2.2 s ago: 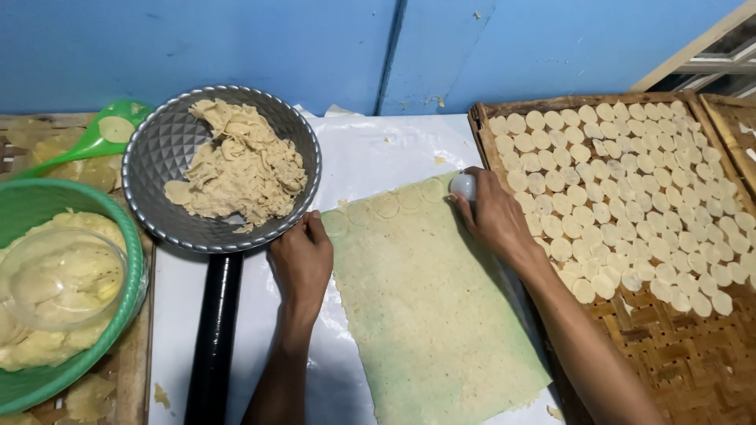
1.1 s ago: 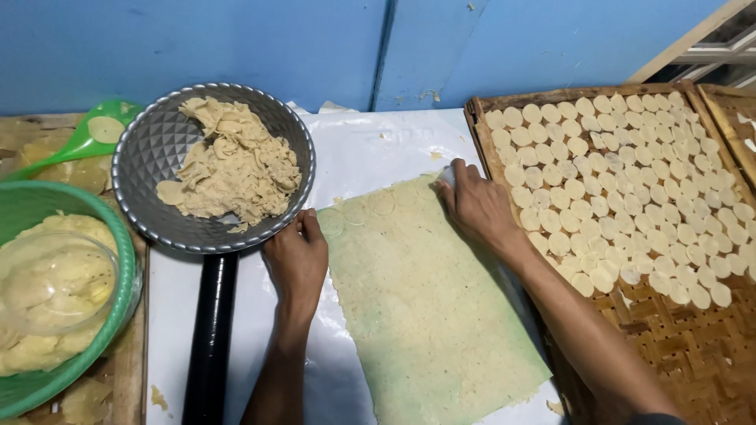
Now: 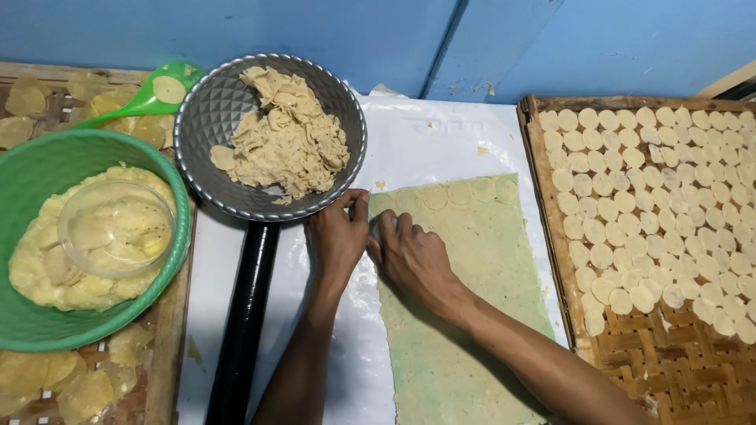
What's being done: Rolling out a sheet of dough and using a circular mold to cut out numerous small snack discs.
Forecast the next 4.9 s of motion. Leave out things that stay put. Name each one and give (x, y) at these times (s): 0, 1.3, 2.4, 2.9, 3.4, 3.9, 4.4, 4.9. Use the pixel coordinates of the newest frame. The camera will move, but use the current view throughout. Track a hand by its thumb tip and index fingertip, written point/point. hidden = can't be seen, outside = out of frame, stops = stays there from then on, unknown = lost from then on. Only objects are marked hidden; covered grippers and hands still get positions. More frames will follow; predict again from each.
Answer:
small white round mold: (378, 231) (426, 237) (406, 225) (409, 231) (439, 227) (430, 224) (430, 228) (462, 219)
left hand: (364, 200)/(367, 198) (363, 203)/(366, 202) (361, 204)/(365, 203) (359, 204)/(363, 207) (361, 200)/(362, 211) stops
right hand: (374, 239)/(390, 218) (423, 249)/(430, 223) (405, 234)/(415, 215) (406, 239)/(411, 221) (434, 236)/(444, 214) (421, 230)/(437, 218) (427, 237)/(435, 221) (455, 232)/(461, 210)

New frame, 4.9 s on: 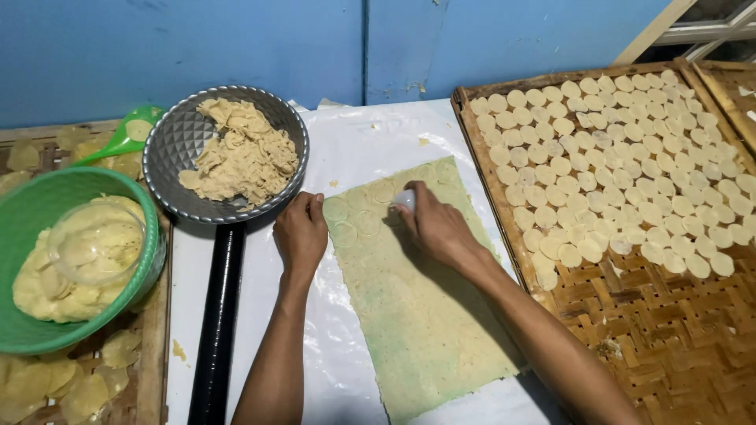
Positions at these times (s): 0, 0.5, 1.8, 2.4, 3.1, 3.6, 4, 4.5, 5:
small white round mold: (405, 201) (415, 207) (447, 197) (430, 197) (446, 188) (457, 195) (451, 197) (399, 234) (343, 258)
right hand: (398, 212)/(405, 194) (412, 217)/(418, 197) (440, 205)/(450, 188) (422, 200)/(438, 192) (438, 197)/(446, 188) (452, 201)/(465, 189) (445, 201)/(459, 193) (394, 250)/(399, 222) (340, 264)/(356, 243)

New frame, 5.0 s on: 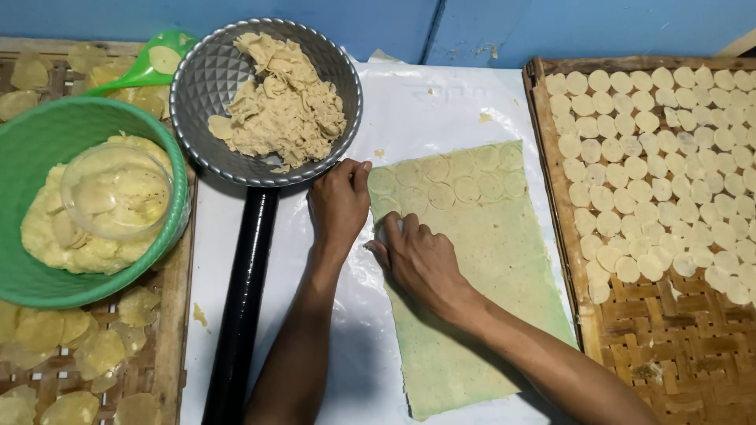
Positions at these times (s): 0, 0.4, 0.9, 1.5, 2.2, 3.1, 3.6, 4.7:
small white round mold: (382, 235) (377, 231) (421, 234) (410, 225) (450, 223) (438, 217) (476, 224) (470, 214)
right hand: (379, 243)/(396, 220) (378, 243)/(391, 219) (418, 247)/(424, 217) (408, 235)/(421, 213) (447, 231)/(453, 210) (437, 227)/(448, 208) (472, 233)/(482, 212) (465, 222)/(475, 208)

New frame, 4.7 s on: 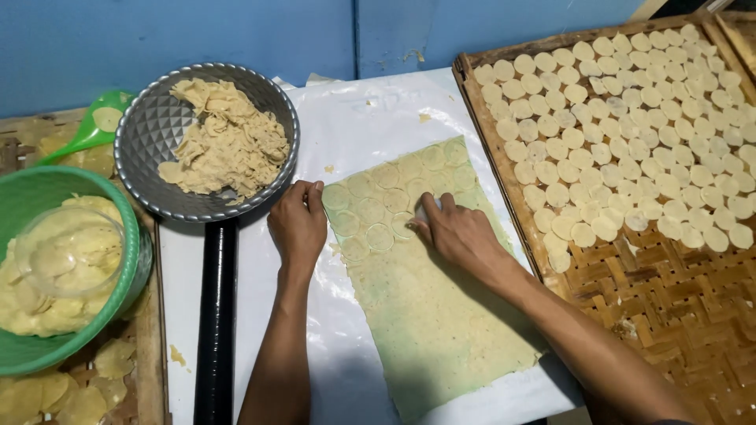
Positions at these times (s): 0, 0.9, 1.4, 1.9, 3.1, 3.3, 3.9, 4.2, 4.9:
small white round mold: (422, 213) (433, 201) (438, 202) (468, 195) (358, 269) (347, 269) (336, 269) (371, 252) (369, 259)
right hand: (417, 221)/(427, 206) (425, 209)/(443, 201) (434, 209)/(437, 198) (465, 204)/(473, 183) (358, 284)/(359, 255) (348, 285)/(351, 256) (341, 279)/(348, 254) (367, 262)/(374, 240) (371, 273)/(375, 248)

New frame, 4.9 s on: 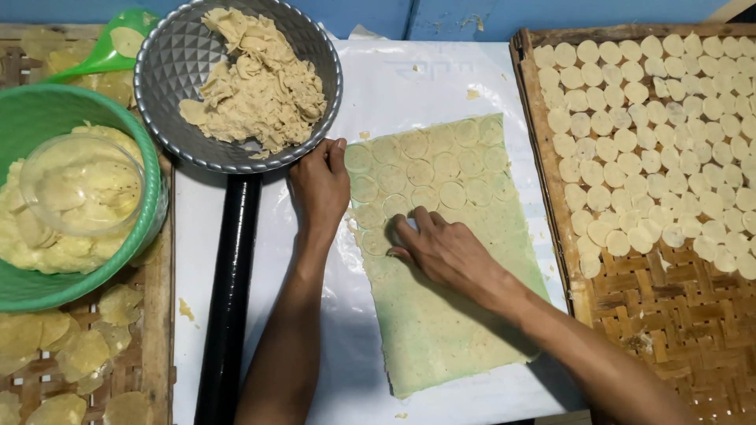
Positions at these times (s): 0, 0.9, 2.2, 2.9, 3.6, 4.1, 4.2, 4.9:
small white round mold: (395, 233) (443, 224) (452, 213) (455, 218) (455, 218) (489, 216) (486, 214) (509, 204)
right hand: (395, 247)/(401, 221) (439, 234)/(447, 210) (449, 223)/(458, 207) (447, 226)/(469, 215) (449, 223)/(466, 211) (484, 220)/(489, 206) (480, 219)/(494, 207) (506, 215)/(511, 198)

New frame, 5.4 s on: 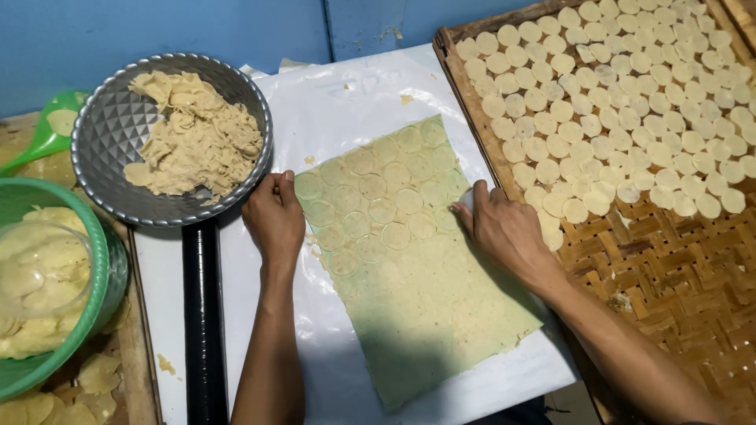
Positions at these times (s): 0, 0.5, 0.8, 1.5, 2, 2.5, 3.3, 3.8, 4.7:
small white round mold: (468, 199) (476, 194) (453, 146) (421, 167) (348, 264) (340, 262) (377, 251) (371, 247) (404, 238)
dough sheet on green mat: (410, 256) (410, 256) (414, 255) (407, 231) stops
left hand: (288, 176)/(293, 188) (287, 177)/(293, 187) (284, 175)/(296, 194) (298, 181)/(294, 158) (299, 181)/(296, 158) (300, 182)/(297, 160) (301, 181)/(298, 160) stops
right hand: (458, 208)/(478, 198) (470, 202)/(480, 188) (447, 132)/(453, 128) (406, 172)/(423, 145) (344, 277)/(360, 248) (337, 274)/(354, 243) (375, 262)/(383, 236) (365, 258)/(382, 230) (397, 250)/(407, 226)

